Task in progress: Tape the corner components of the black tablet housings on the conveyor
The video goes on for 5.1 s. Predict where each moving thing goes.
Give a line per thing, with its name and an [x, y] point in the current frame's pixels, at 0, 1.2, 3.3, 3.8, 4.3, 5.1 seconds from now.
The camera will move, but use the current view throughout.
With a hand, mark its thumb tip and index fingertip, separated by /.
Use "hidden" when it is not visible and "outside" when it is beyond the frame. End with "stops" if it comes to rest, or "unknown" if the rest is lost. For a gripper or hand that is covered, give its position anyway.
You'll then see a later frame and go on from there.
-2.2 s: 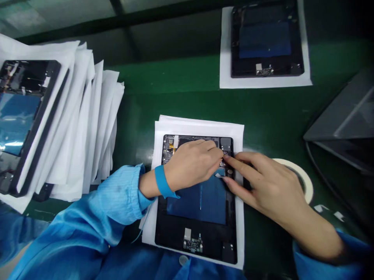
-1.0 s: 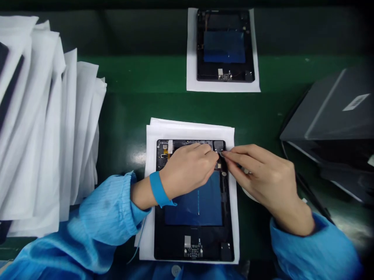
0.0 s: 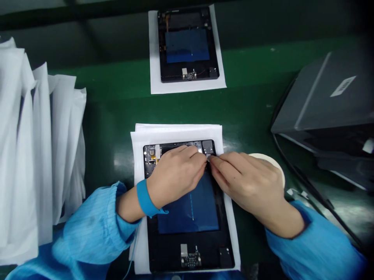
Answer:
black tablet housing on white sheet: [188, 44] [156, 57] [189, 205] stops
small piece of white tape: [209, 158] [195, 174] hidden hidden hidden hidden
wide piece of white tape: hidden hidden outside outside hidden [115, 160]
left hand: [206, 161]/[200, 167] [140, 167]/[143, 172] [134, 157]/[131, 140] [137, 158]/[138, 148] [154, 176]/[154, 159] [155, 175]/[160, 159]
right hand: [214, 161]/[213, 162] [169, 97]/[168, 84] unknown

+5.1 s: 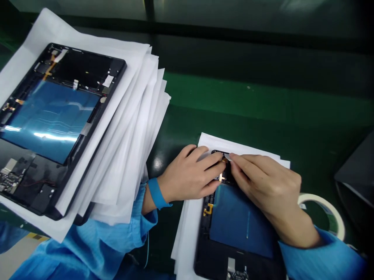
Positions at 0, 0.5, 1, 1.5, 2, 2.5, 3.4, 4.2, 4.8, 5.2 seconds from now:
small piece of white tape: hidden hidden hidden hidden outside [307, 199] [309, 204] [302, 206] [294, 208] [292, 209]
left hand: [218, 179]/[224, 165] [218, 178]/[223, 166] [218, 177]/[221, 164] [218, 175]/[228, 164] [221, 172]/[228, 160] [257, 192]/[252, 183] [279, 180]/[269, 180] [289, 203]/[278, 188] [287, 202]/[275, 183] [285, 201]/[273, 184]
right hand: [233, 163]/[230, 157] [230, 163]/[228, 158] [229, 164]/[228, 162] [335, 243]/[372, 236] outside [310, 203]/[304, 194] [307, 203]/[286, 183] [297, 203]/[286, 183] [290, 204]/[286, 186] [290, 206]/[286, 186]

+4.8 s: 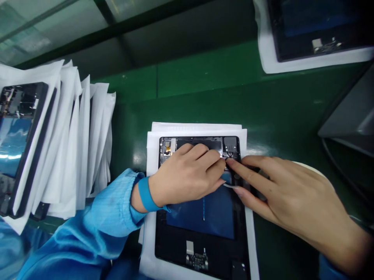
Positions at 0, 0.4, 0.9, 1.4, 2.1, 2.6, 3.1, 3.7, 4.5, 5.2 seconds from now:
small piece of white tape: [228, 186] [232, 188] [236, 189] [235, 188] [233, 159] [236, 158] [233, 157] [232, 158] stops
left hand: [226, 180]/[221, 162] [224, 180]/[220, 163] [221, 176]/[218, 164] [221, 175]/[218, 164] [219, 174]/[213, 168] [219, 174]/[215, 167] [220, 175]/[215, 167] [217, 171]/[216, 171] [223, 175]/[220, 162] [158, 172]/[158, 173]
right hand: [235, 182]/[231, 163] [235, 184]/[231, 164] [236, 183]/[228, 163] [238, 184]/[225, 162] [233, 158]/[236, 153] [238, 159]/[242, 156] [236, 162]/[239, 157] [238, 170]/[234, 168] [237, 180]/[232, 167] [212, 135]/[216, 124]

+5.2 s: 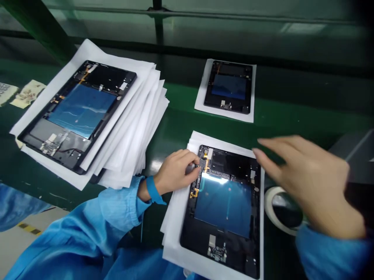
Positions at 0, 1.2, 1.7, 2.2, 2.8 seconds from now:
black tablet housing on white sheet: [229, 86] [225, 199] [222, 200] stops
wide piece of white tape: hidden outside outside [311, 220] [214, 148]
left hand: [197, 168]/[197, 168] [201, 157]/[196, 160] [202, 158]/[192, 162] [211, 169]/[210, 155] [209, 168]/[210, 156]
right hand: [251, 149]/[255, 143] outside/[224, 269] outside [310, 226]/[309, 215] [218, 153]/[218, 149]

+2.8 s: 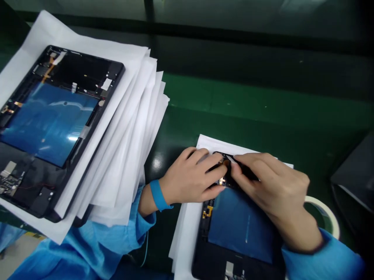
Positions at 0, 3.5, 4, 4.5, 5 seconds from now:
small piece of white tape: outside outside outside outside [288, 201]
left hand: [225, 184]/[224, 167] [222, 188]/[221, 178] [219, 170]/[231, 161] [227, 176]/[234, 165] [279, 192]/[264, 190]

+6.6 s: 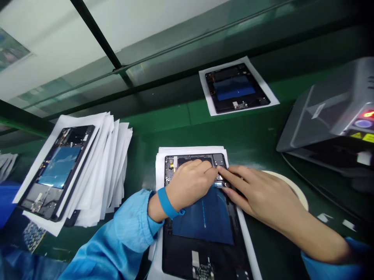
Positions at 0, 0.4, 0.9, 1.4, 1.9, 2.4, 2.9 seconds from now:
small piece of white tape: [220, 186] [218, 184] [221, 170] [216, 166] [216, 165] [215, 167] hidden
right hand: [226, 185]/[219, 171] [224, 183]/[218, 170] [230, 173]/[224, 166] [223, 169]/[221, 164] [222, 167]/[220, 164] [221, 168]/[220, 167] [228, 178]/[219, 172]

